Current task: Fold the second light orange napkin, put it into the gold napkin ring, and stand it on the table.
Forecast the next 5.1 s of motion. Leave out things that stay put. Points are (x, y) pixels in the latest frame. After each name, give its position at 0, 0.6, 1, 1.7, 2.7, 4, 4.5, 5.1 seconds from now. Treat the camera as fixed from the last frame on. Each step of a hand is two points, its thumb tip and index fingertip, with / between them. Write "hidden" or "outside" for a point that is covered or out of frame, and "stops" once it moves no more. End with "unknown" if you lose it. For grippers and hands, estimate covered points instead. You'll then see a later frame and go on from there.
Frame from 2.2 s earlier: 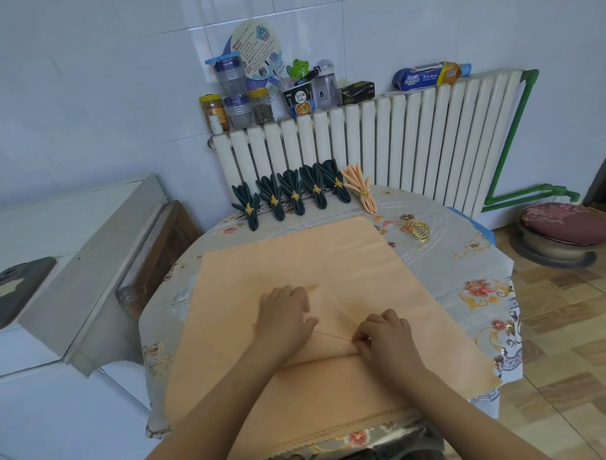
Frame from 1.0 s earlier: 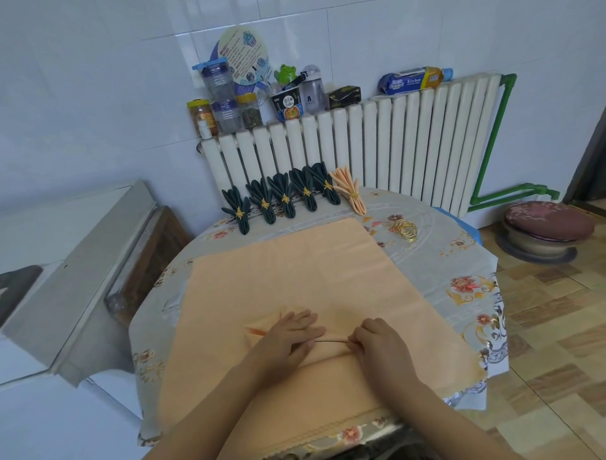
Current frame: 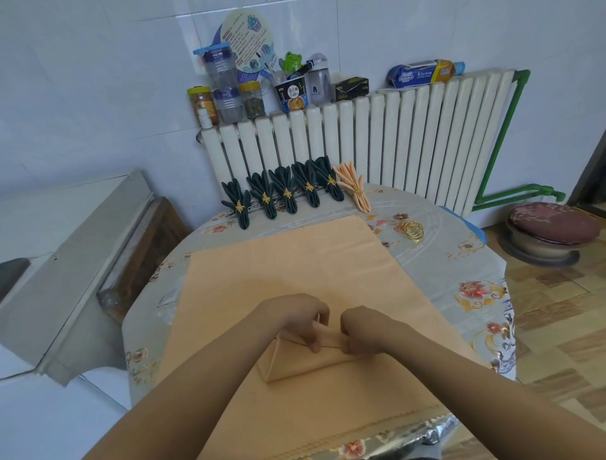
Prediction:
light orange napkin: (308, 346) (314, 327) (313, 356) (311, 349) (316, 326) (344, 244) (345, 276) (332, 286)
gold leaf napkin ring: hidden hidden hidden hidden hidden (414, 238) (378, 281) (351, 292)
left hand: (317, 347)/(322, 322) (314, 312)/(314, 312) (293, 359)/(287, 351) (298, 349)/(310, 326) (309, 323)/(315, 319) (343, 245)/(342, 241) (346, 279)/(347, 270) (346, 296)/(347, 286)
right hand: (344, 337)/(346, 322) (360, 354)/(354, 339) (342, 353)/(338, 346) (336, 359)/(335, 355) (342, 333)/(349, 338) (401, 240)/(413, 233) (372, 297)/(377, 274) (342, 314)/(351, 286)

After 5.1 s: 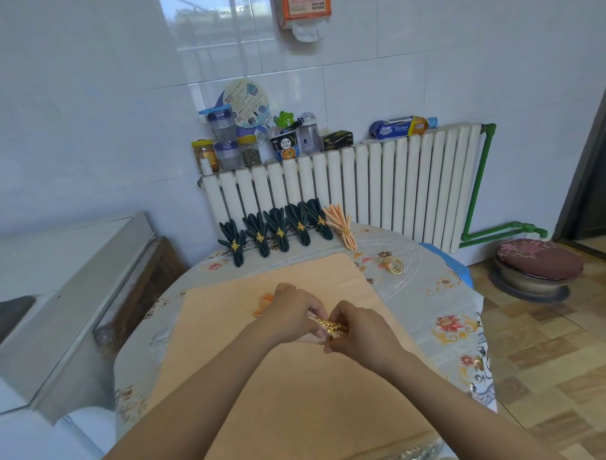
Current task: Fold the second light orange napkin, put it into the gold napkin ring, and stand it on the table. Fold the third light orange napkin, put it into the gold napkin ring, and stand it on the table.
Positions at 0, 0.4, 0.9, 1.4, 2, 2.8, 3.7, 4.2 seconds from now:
light orange napkin: (312, 321) (324, 357) (321, 320) (321, 244) (320, 237) stops
light orange napkin: (294, 351) (294, 351) (294, 351) (294, 351) (294, 351) (294, 351) (294, 351) (300, 340)
gold leaf napkin ring: (330, 326) (326, 362) (324, 325) (323, 248) (322, 240) stops
left hand: (327, 330)/(328, 321) (308, 342)/(303, 341) (308, 310)/(310, 316) (311, 244)/(313, 245) (312, 237)/(314, 240) (297, 304)/(295, 307) outside/(282, 456) (284, 447)/(283, 450)
right hand: (323, 347)/(332, 320) (329, 345)/(334, 355) (328, 308)/(327, 314) (328, 235)/(326, 241) (327, 230)/(326, 236) (315, 296)/(312, 294) (337, 456)/(335, 452) (334, 427)/(336, 432)

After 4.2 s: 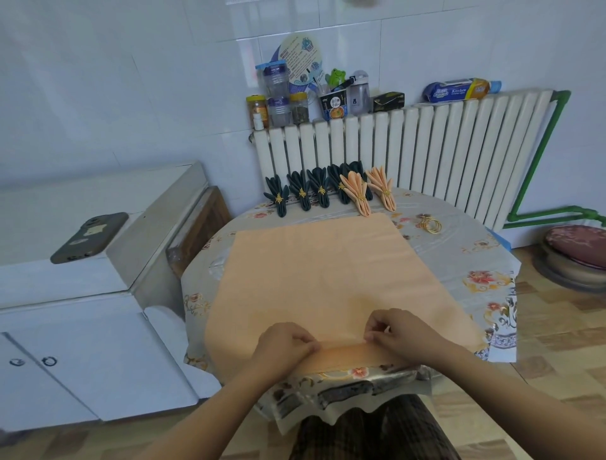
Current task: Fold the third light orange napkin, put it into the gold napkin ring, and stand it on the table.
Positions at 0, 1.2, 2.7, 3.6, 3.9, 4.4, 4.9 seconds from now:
light orange napkin: (331, 289) (326, 304) (329, 301) (339, 287) (340, 286) (342, 295) (345, 298)
left hand: (321, 343)/(320, 346) (263, 256)/(267, 261) (252, 245)/(254, 243) (287, 283)/(288, 266) (287, 283)/(290, 267) (320, 256)/(320, 242) (321, 251)/(318, 237)
right hand: (364, 334)/(367, 337) (350, 234)/(353, 238) (315, 244)/(310, 242) (313, 272)/(308, 269) (318, 288)/(316, 282) (324, 285)/(323, 291) (329, 281)/(325, 285)

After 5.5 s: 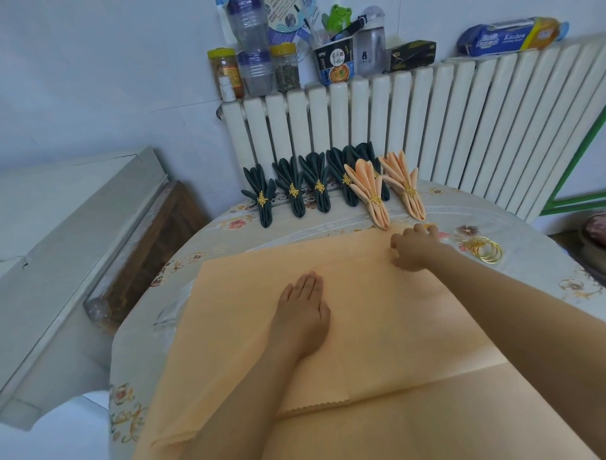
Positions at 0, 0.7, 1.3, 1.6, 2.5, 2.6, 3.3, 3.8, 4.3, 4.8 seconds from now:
light orange napkin: (346, 327) (340, 347) (338, 343) (338, 345) (337, 339) (340, 339) (352, 329) (353, 329) (350, 333) (353, 335)
left hand: (321, 295)/(318, 268) (327, 292)/(315, 264) (332, 298)/(323, 273) (329, 300)/(322, 278) (279, 327)/(281, 331) (295, 316)/(298, 318) (292, 279)/(298, 269) (315, 302)/(325, 302) (346, 377)/(347, 370) (372, 384)/(360, 373)
right hand: (395, 253)/(396, 243) (366, 346)/(363, 344) (334, 389)/(337, 386) (333, 408)/(344, 407) (322, 408)/(339, 406) (330, 412)/(343, 411) (335, 378)/(346, 391) (334, 379)/(338, 389) (375, 410)/(363, 406) (422, 399)/(428, 401)

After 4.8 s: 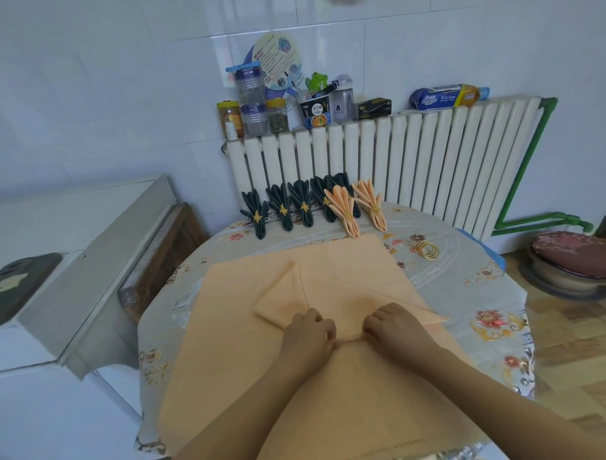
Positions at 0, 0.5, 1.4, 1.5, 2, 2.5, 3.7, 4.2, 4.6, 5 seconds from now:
light orange napkin: (327, 304) (315, 316) (309, 320) (309, 317) (304, 313) (304, 340) (314, 341) (322, 347) (322, 347) (316, 349)
left hand: (339, 335)/(332, 331) (329, 353)/(321, 361) (310, 340)/(323, 330) (301, 336)/(318, 333) (300, 338)/(317, 331) (346, 382)/(337, 355) (306, 326)/(302, 312) (339, 328)/(347, 323) (327, 335)/(331, 335) (316, 349)/(326, 341)
right hand: (375, 345)/(379, 345) (346, 276)/(334, 271) (315, 289)/(313, 285) (317, 301)/(317, 299) (317, 387)/(316, 370) (353, 380)/(358, 376) (345, 350)/(338, 348) (350, 349)/(339, 348) (356, 347)/(355, 346) (348, 385)/(345, 374)

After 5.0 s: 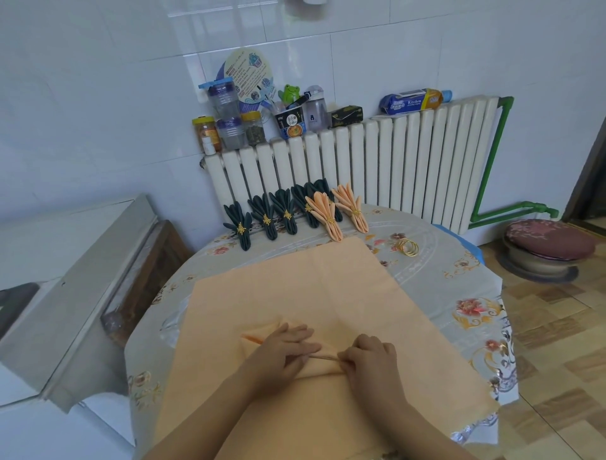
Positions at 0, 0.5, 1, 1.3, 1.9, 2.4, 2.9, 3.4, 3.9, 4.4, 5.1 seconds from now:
light orange napkin: (308, 353) (310, 354) (304, 359) (304, 358) (308, 338) (310, 358) (298, 354) (302, 363) (305, 336) (313, 306) (344, 264)
left hand: (308, 353)/(317, 344) (311, 357)/(316, 351) (312, 358)/(317, 339) (314, 356)/(318, 340) (305, 324)/(302, 325) (285, 360)/(279, 360) (289, 362)/(286, 327) (306, 373)/(309, 332) (294, 329)/(305, 317) (311, 310)/(312, 307) (342, 258)/(343, 257)
right hand: (342, 385)/(338, 374) (338, 377)/(342, 376) (331, 356)/(335, 334) (331, 353)/(336, 342) (337, 335)/(334, 329) (340, 354)/(336, 348) (329, 345)/(315, 336) (323, 359)/(318, 348) (325, 337)/(331, 338) (342, 314)/(342, 317) (404, 248)/(415, 244)

